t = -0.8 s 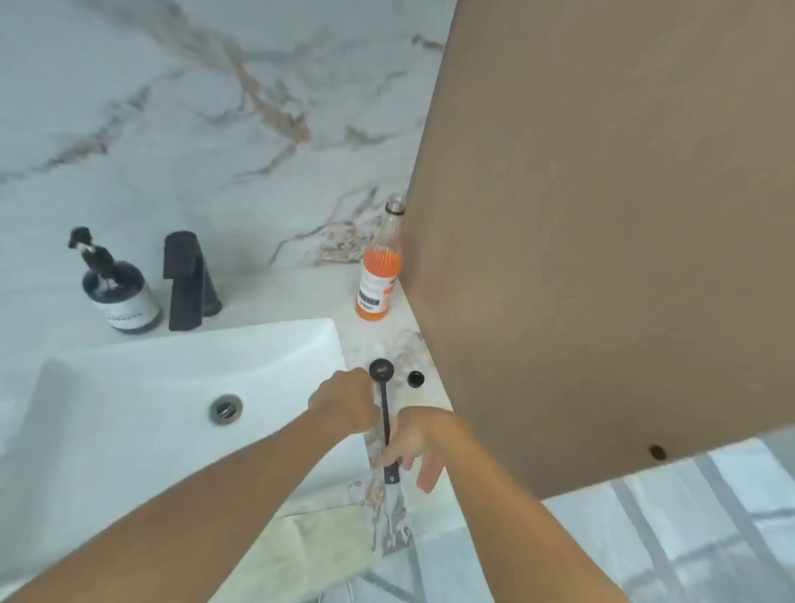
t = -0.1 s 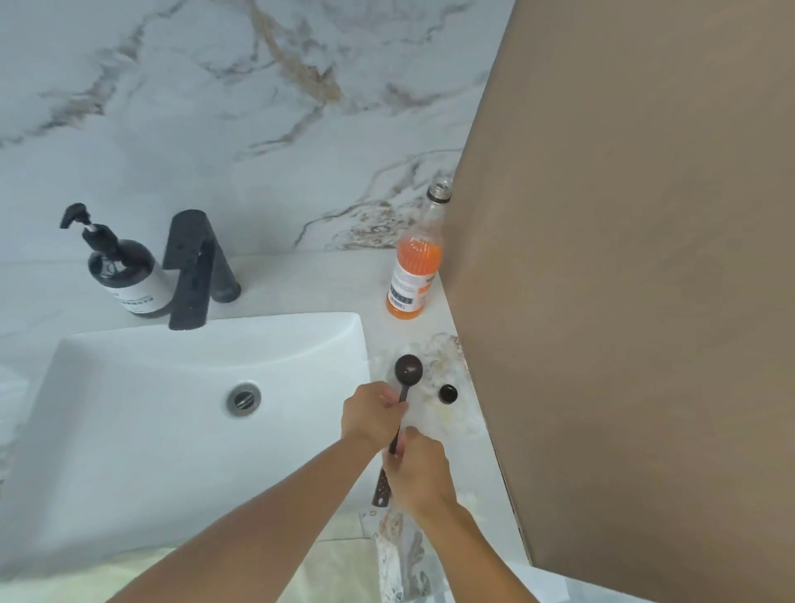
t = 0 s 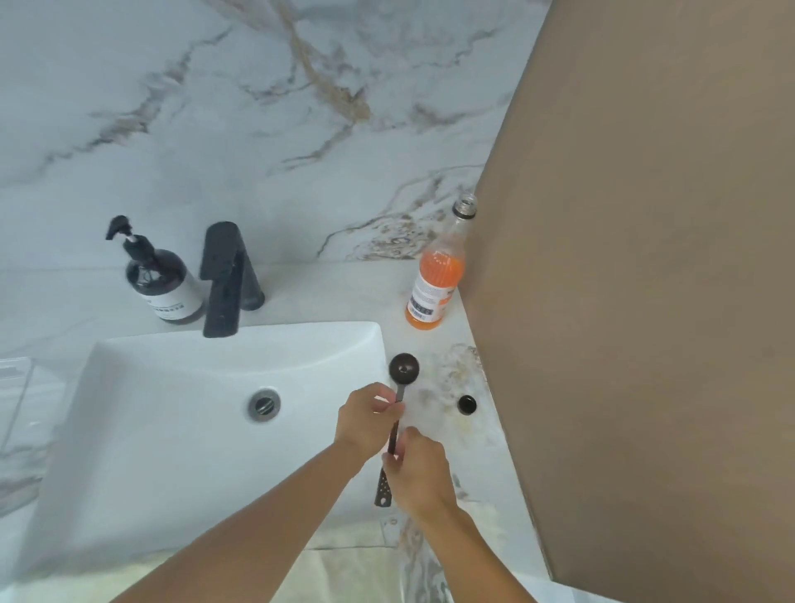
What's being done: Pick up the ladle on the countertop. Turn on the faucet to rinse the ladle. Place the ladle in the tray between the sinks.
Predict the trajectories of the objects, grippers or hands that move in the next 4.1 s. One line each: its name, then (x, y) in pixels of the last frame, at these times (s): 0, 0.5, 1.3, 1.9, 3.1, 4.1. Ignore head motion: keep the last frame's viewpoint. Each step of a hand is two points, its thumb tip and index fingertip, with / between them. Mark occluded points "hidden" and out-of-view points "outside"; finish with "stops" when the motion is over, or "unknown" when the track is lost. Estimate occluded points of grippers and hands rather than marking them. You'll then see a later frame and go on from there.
dark long-handled ladle: (394, 429) (215, 432) (226, 435) (232, 427) (238, 437) (134, 346)
left hand: (401, 406)/(397, 409) (222, 412)/(211, 415) (233, 408)/(221, 408) (237, 366)/(243, 375) (236, 390)/(252, 391) (160, 404)/(191, 394)
right hand: (390, 446)/(397, 452) (262, 347)/(253, 348) (265, 328)/(268, 312) (242, 371)/(227, 367) (243, 313)/(215, 272) (119, 285)/(107, 248)

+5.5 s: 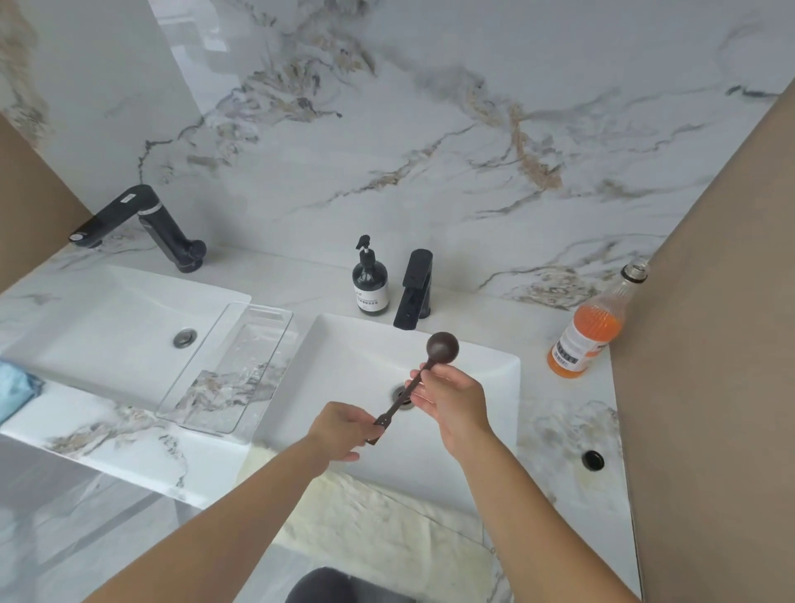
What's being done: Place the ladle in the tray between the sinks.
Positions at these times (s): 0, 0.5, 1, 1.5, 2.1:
dark long-handled ladle: (409, 389) (430, 399) (406, 418) (336, 381) (227, 363)
left hand: (385, 427)/(380, 430) (394, 425)/(387, 435) (373, 460)/(371, 464) (298, 419)/(302, 412) (199, 399)/(204, 409)
right hand: (423, 374)/(418, 371) (445, 388)/(445, 386) (403, 404)/(406, 402) (345, 367)/(349, 372) (232, 356)/(229, 352)

